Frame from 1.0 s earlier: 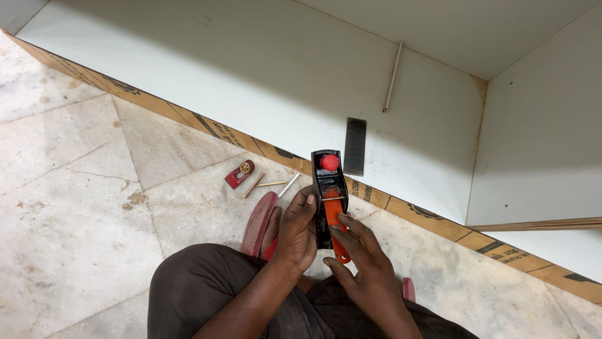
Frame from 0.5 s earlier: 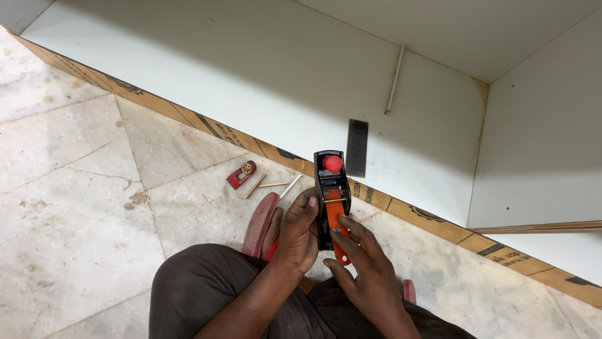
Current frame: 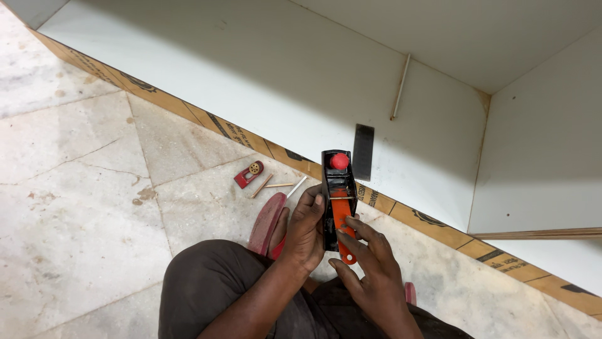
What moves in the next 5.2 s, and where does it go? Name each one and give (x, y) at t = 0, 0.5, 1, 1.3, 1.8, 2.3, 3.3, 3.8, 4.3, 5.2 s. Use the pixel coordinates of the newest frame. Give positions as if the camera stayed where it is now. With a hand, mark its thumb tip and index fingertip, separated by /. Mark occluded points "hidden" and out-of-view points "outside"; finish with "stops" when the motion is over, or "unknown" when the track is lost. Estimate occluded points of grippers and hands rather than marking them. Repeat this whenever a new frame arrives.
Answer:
black hand plane with red knob and orange blade: (340, 198) (326, 200) (317, 195) (317, 193) (317, 191) (312, 190) (300, 186) (320, 203) (371, 297) (378, 325)
red lever cap with brass wheel: (249, 174) (249, 174) (249, 174) (249, 174) (249, 174) (249, 174) (253, 174) (373, 240) outside outside
left hand: (319, 196)/(331, 189) (295, 199)/(318, 187) (290, 196)/(311, 180) (290, 194)/(310, 180) (289, 192)/(312, 182) (284, 190)/(307, 181) (274, 183)/(298, 176) (293, 199)/(316, 190) (342, 289)/(365, 278) (348, 318)/(370, 306)
right hand: (333, 265)/(340, 233) (315, 275)/(322, 245) (309, 267)/(318, 244) (308, 264)/(316, 242) (307, 262)/(314, 243) (301, 271)/(313, 239) (264, 173)/(265, 165) (382, 251)/(382, 235) outside outside

